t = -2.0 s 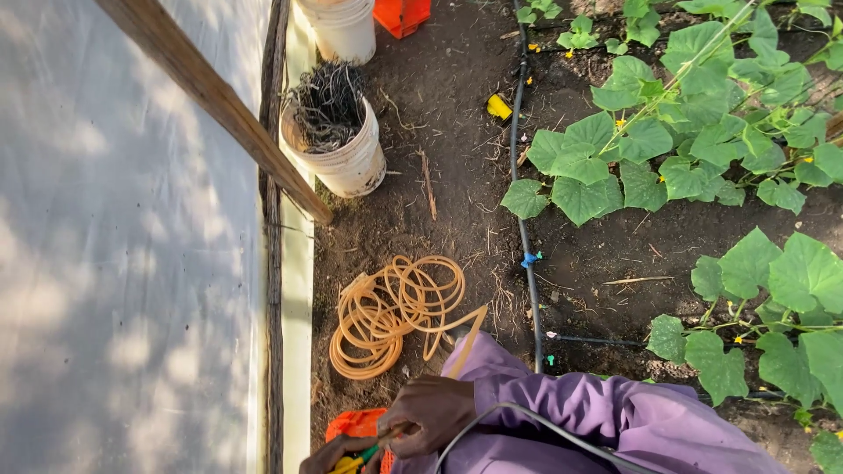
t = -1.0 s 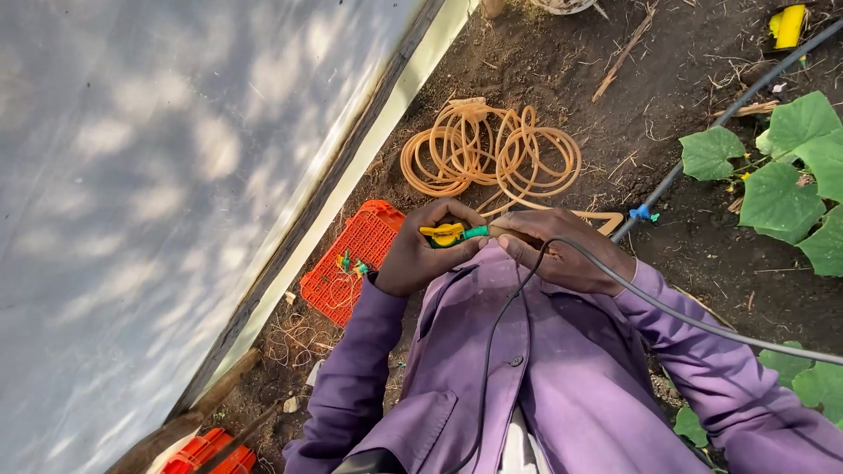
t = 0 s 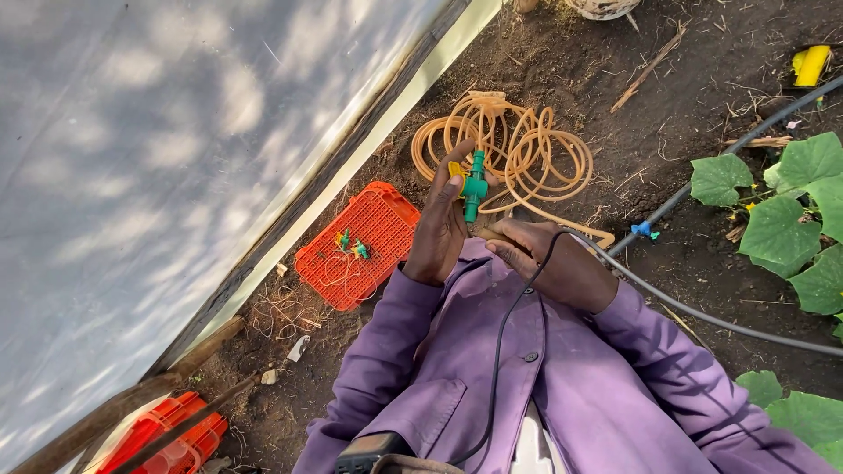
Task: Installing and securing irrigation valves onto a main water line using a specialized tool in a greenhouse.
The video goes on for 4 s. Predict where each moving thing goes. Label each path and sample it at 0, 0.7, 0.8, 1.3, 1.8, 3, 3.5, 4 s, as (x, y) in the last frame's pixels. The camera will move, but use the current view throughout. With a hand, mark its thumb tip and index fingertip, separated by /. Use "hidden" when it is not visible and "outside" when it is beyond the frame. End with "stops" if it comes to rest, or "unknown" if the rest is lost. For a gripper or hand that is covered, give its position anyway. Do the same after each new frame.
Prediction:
green valve with yellow handle: (473, 187) (474, 183) (473, 181) (459, 171) (441, 166) (381, 243) (387, 246) (385, 214)
coiled orange hose: (503, 150) (502, 144) (501, 142) (488, 147) (470, 153) (442, 170) (477, 159) (437, 154)
left hand: (455, 175)/(468, 137) (451, 176)/(473, 143) (436, 167)/(473, 143) (366, 175)/(455, 134) (368, 170)/(440, 123) (343, 238)/(367, 224) (363, 237)/(375, 224) (371, 220)/(360, 202)
right hand: (485, 240)/(481, 241) (486, 224)/(480, 219) (482, 228)/(479, 223) (441, 215)/(446, 239) (413, 214)/(402, 202) (449, 78)/(442, 79) outside (444, 128)/(449, 148)

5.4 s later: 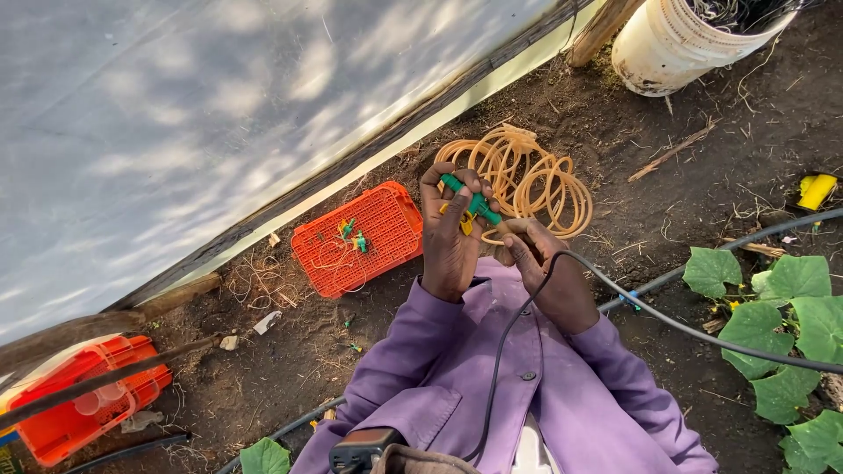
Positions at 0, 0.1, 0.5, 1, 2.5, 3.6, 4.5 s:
green valve with yellow handle: (470, 203) (470, 206) (478, 209) (451, 254) (465, 298) (469, 263) (468, 264)
coiled orange hose: (519, 182) (517, 183) (517, 183) (546, 177) (562, 138) (525, 171) (532, 167)
short black pipe with tan tip: hidden hidden hidden hidden hidden (514, 245) (543, 255)
left hand: (468, 192)/(450, 168) (471, 192)/(451, 169) (476, 198)/(463, 176) (449, 245)/(439, 227) (466, 282)/(463, 282) (470, 249)/(469, 255) (461, 243)/(462, 248)
right hand: (509, 233)/(498, 227) (511, 237)/(501, 230) (513, 241)/(506, 231) (476, 274)/(479, 276) (552, 149)/(538, 159) (517, 266)/(520, 264) (538, 254)/(536, 256)

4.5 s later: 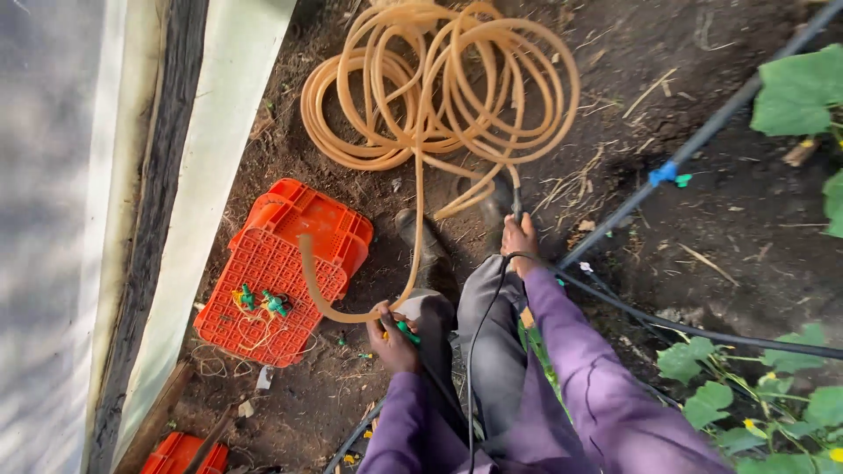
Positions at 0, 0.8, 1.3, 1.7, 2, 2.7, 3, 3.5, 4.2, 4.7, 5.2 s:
green valve with yellow handle: (406, 332) outside outside outside outside outside outside outside outside outside outside
coiled orange hose: (437, 90) hidden hidden outside hidden outside outside outside outside outside outside
short black pipe with tan tip: (518, 211) outside outside outside outside outside outside outside outside outside outside
right hand: (511, 215)/(509, 219) outside unknown

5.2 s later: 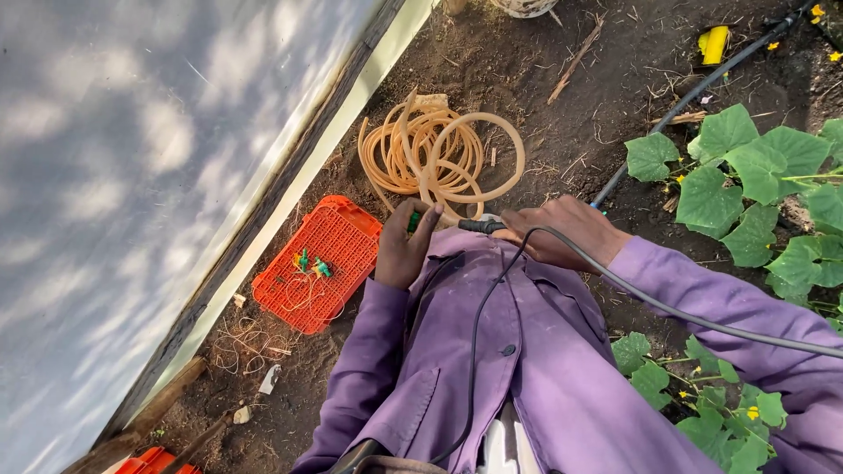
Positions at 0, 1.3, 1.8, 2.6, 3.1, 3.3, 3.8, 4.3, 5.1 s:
green valve with yellow handle: (415, 221) (504, 241) (506, 242) (504, 238) (501, 234) (491, 232) (485, 231) (485, 233) (487, 225)
short black pipe with tan tip: (485, 226) (545, 221) (549, 226) (546, 225) (534, 222) (535, 221) (532, 218) (529, 217) (519, 221)
left hand: (440, 205)/(436, 219) (536, 248)/(544, 221) (539, 252)/(547, 224) (531, 239)/(537, 223) (537, 244)/(534, 218) (528, 245)/(526, 217) (519, 246)/(522, 221) (515, 237)/(519, 217) (519, 236)/(506, 239)
right hand: (503, 233)/(513, 221) (598, 135)/(572, 171) (623, 135)/(598, 186) (615, 132)/(594, 181) (601, 126)/(581, 177) (605, 126)/(586, 174) (594, 122)/(576, 170) (586, 123)/(571, 171) (560, 136)/(547, 182)

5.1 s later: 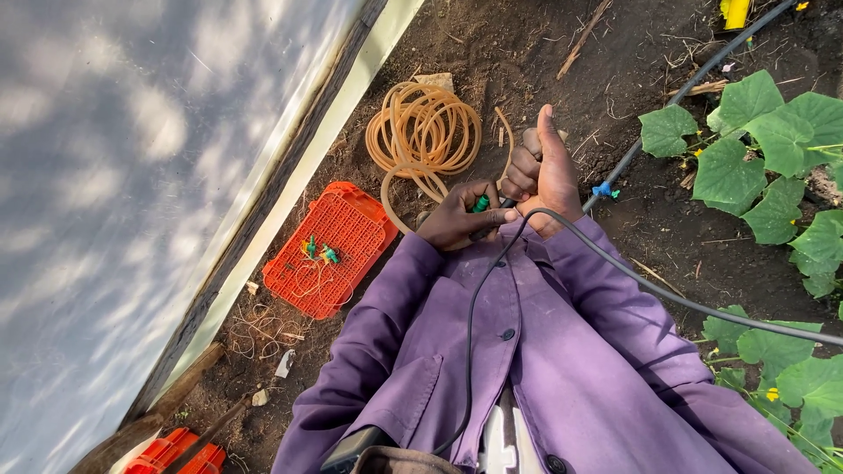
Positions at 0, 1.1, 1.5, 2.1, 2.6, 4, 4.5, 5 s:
green valve with yellow handle: (481, 204) (466, 227) (467, 236) (460, 226) (461, 237) hidden hidden (460, 205)
coiled orange hose: (423, 132) (421, 127) (421, 125) (422, 123) (422, 126) (428, 120) (414, 127) (403, 135)
short black pipe with tan tip: (514, 199) (503, 208) (500, 210) (499, 207) (502, 208) (480, 189) (500, 138) (496, 126)
left hand: (514, 214)/(501, 218) (492, 222)/(501, 217) (497, 208)/(496, 220) (489, 216)/(497, 216) (495, 214)/(499, 223) (476, 228)/(457, 225) (481, 196)/(471, 202) (491, 194)/(488, 197)
right hand: (553, 107)/(542, 157) (546, 105)/(539, 154) (542, 108)/(535, 157) (543, 109)/(536, 155) (547, 107)/(537, 156) (521, 85)/(512, 128) (462, 190)/(482, 193) (490, 166)/(491, 185)

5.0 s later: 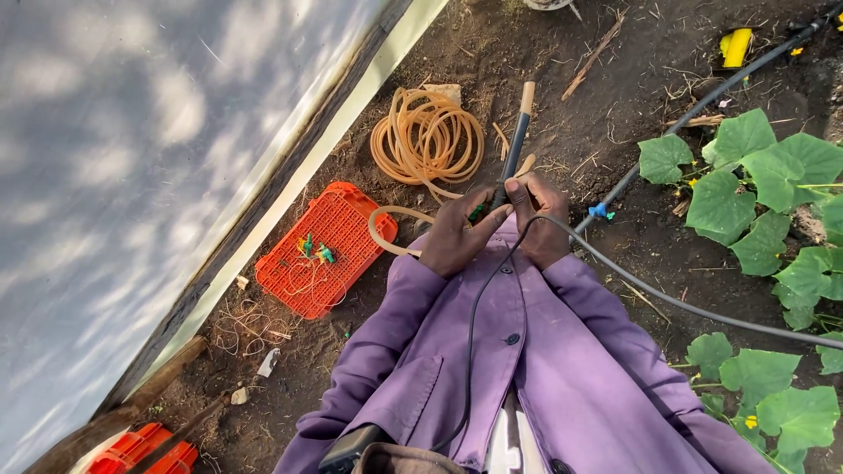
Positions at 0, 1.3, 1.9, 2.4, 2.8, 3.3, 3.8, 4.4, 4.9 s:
coiled orange hose: (427, 140) (439, 143) (441, 143) (456, 137) (451, 136) (444, 134) (438, 135) (438, 135) (448, 131)
short black pipe with tan tip: (519, 138) (555, 165) (523, 149) (532, 153) (554, 164) (561, 151) (560, 159) (552, 164) (548, 165)
left hand: (510, 204)/(506, 207) (518, 230)/(515, 211) (500, 208)/(510, 217) (504, 214)/(518, 219) (517, 219)/(516, 200) (515, 211)/(523, 182) (508, 221)/(519, 192) (507, 203)/(519, 187) (521, 205)/(519, 194)
right hand: (510, 177)/(508, 196) (510, 221)/(538, 234) (527, 189)/(522, 186) (498, 212)/(498, 207) (515, 210)/(520, 234) (510, 218)/(513, 246) (519, 212)/(518, 219) (566, 128)/(551, 147) (546, 123)/(537, 152)

